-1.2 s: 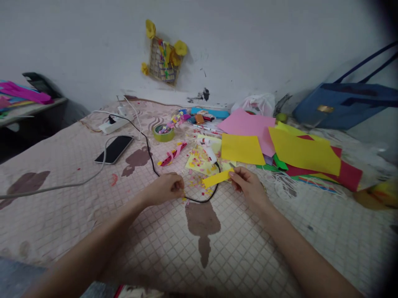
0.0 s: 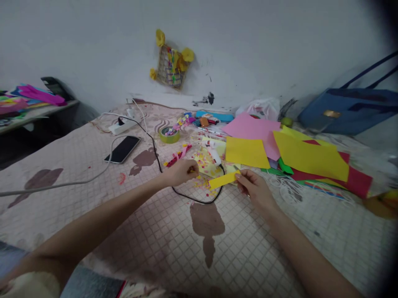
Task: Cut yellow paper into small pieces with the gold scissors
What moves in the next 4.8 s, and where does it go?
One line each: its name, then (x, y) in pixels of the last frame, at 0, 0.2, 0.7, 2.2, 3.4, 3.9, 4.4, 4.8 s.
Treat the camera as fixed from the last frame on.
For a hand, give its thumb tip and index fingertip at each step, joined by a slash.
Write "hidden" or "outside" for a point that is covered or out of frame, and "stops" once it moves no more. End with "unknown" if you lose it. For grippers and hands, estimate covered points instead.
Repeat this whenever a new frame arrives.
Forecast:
yellow paper strip: (224, 180) (221, 182) (214, 188) (204, 176) (212, 187) (210, 175) (205, 170) (196, 160)
gold scissors: (239, 171) (239, 171) (239, 171) (246, 179) (226, 185) (226, 186) (225, 188) (215, 194)
left hand: (197, 176)/(199, 177) (204, 166)/(207, 165) (214, 189)/(208, 193) (209, 182)/(206, 186) (215, 197)/(211, 199) (213, 186)/(208, 190) (210, 180)/(204, 185) (204, 170)/(199, 174)
right hand: (235, 175)/(238, 179) (234, 176)/(236, 181) (230, 177)/(225, 186) (238, 183)/(243, 185) (213, 190)/(217, 195) (213, 191)/(217, 198) (218, 187)/(218, 201) (210, 195)/(214, 210)

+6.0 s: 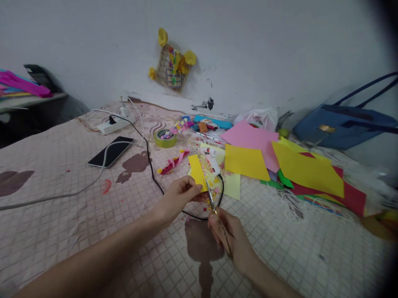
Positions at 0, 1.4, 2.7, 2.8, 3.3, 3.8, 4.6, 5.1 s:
yellow paper strip: (198, 173) (201, 177) (203, 180) (203, 181) (203, 181) (207, 184) (206, 187) (206, 191)
left hand: (206, 187)/(199, 190) (208, 190)/(201, 194) (211, 194)/(203, 200) (211, 195)/(203, 200) (211, 195)/(204, 200) (214, 200)/(207, 205) (203, 179)/(202, 185) (203, 181)/(200, 187)

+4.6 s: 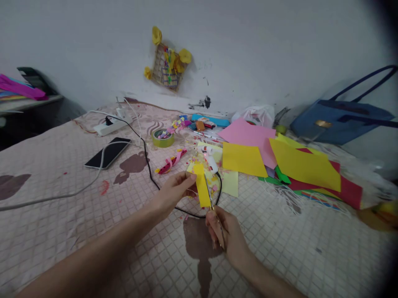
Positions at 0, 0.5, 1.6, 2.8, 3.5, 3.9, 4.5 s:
yellow paper strip: (202, 185) (202, 189) (205, 194) (204, 195) (210, 209) (219, 198) (213, 188)
gold scissors: (213, 209) (213, 208) (214, 208) (238, 186) (224, 198) (234, 192) (254, 180)
left hand: (199, 177)/(199, 183) (199, 179)/(197, 185) (204, 185)/(199, 191) (204, 187)/(199, 192) (211, 199)/(206, 202) (210, 216)/(218, 215) (206, 202)/(211, 199)
right hand: (208, 210)/(207, 226) (209, 209)/(207, 226) (210, 208)/(207, 224) (232, 189)/(236, 204) (212, 204)/(215, 210) (224, 195)/(227, 207) (254, 183)/(258, 186)

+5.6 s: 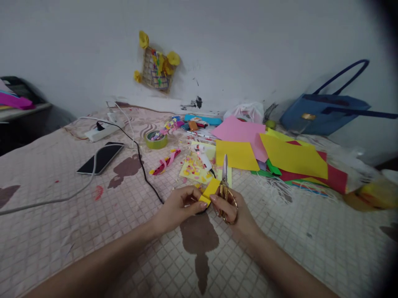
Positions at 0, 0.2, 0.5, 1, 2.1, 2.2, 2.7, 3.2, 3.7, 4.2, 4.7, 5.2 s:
left hand: (209, 205)/(203, 206) (208, 204)/(201, 202) (208, 203)/(200, 202) (207, 200)/(200, 200) (207, 201)/(200, 199) (207, 201)/(200, 197) (207, 200)/(200, 193) (206, 200)/(201, 199) (206, 198)/(199, 198) (207, 200)/(200, 195) (206, 200)/(203, 205) (207, 200)/(204, 204)

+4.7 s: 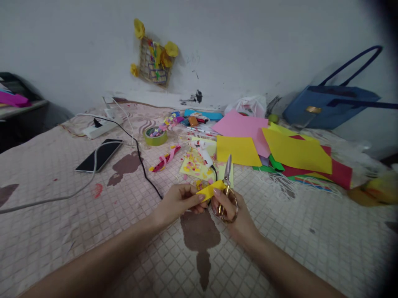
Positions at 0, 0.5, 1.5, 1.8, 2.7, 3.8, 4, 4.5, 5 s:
yellow paper strip: (210, 191) (211, 192) (211, 193) (212, 194) (203, 176) (207, 182) (196, 168) (194, 168) (200, 178)
gold scissors: (226, 188) (225, 189) (226, 189) (225, 189) (220, 195) (223, 194) (215, 202) (210, 205) (210, 205)
left hand: (207, 197)/(204, 202) (208, 198)/(205, 202) (207, 197)/(205, 205) (208, 197)/(205, 203) (197, 183)/(193, 187) (202, 188)/(197, 192) (192, 176)/(188, 181) (189, 174)/(185, 178) (195, 183)/(191, 187)
right hand: (215, 191)/(216, 205) (211, 194)/(211, 198) (212, 193)/(216, 202) (212, 194)/(214, 201) (218, 193)/(212, 207) (217, 193)/(212, 207) (210, 200)/(209, 217) (204, 207)/(206, 223) (204, 207)/(208, 223)

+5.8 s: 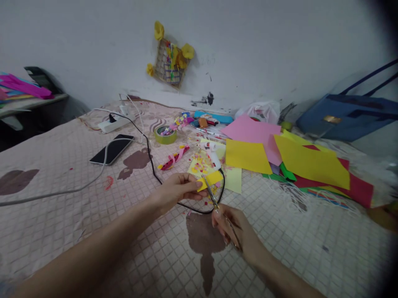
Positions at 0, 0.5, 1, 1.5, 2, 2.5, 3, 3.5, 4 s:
yellow paper strip: (209, 180) (202, 185) (211, 202) (212, 204) (211, 199) (212, 203) (210, 210) (212, 205) (211, 207)
gold scissors: (217, 209) (220, 205) (229, 196) (229, 195) (227, 196) (229, 194) (226, 195) (229, 194) (226, 197)
left hand: (205, 185)/(200, 188) (206, 186)/(200, 191) (215, 202)/(211, 206) (213, 198)/(211, 207) (215, 197)/(211, 206) (215, 207)/(208, 212) (215, 204)/(207, 209) (215, 203)/(209, 210) (217, 207)/(209, 208)
right hand: (212, 210)/(216, 228) (215, 206)/(218, 222) (215, 201)/(218, 208) (217, 199)/(219, 208) (215, 201)/(218, 211) (216, 201)/(218, 208) (216, 201)/(220, 216) (218, 198)/(222, 214) (215, 204)/(217, 212)

